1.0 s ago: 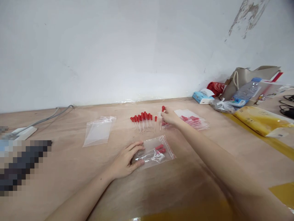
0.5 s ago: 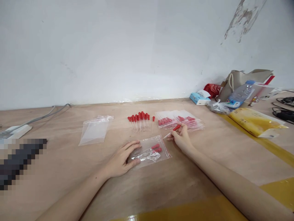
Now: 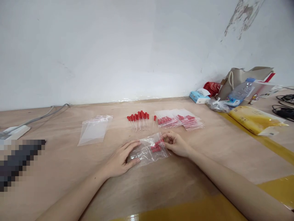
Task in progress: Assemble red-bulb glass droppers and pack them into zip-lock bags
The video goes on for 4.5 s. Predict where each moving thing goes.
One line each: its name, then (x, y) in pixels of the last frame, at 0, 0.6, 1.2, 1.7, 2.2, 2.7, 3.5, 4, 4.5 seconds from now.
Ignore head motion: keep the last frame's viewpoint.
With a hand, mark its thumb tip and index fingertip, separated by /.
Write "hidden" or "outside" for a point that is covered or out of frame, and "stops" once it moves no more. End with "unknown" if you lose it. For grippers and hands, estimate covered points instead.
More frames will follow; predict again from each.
red-bulb glass dropper: (154, 123) (154, 123) (155, 120) (176, 131) (172, 135) (158, 144) (147, 147) stops
left hand: (138, 159)/(142, 144) (139, 159)/(138, 154) (138, 160)/(143, 149) (138, 160)/(143, 148) (138, 160)/(143, 148) (139, 160)/(142, 142) (139, 160)/(137, 154) (139, 161)/(141, 151) (139, 161)/(142, 150)
right hand: (160, 143)/(160, 140) (164, 131)/(163, 130) (156, 115)/(161, 108) (176, 128)/(184, 124) (172, 131)/(179, 129) (163, 144)/(163, 140) (152, 121)/(151, 120) (148, 119)/(149, 113) unknown

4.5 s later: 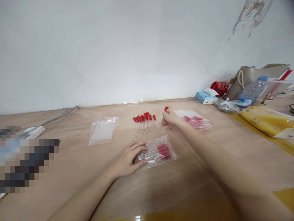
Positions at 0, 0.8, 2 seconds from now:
red-bulb glass dropper: (157, 126) (167, 138) (154, 144)

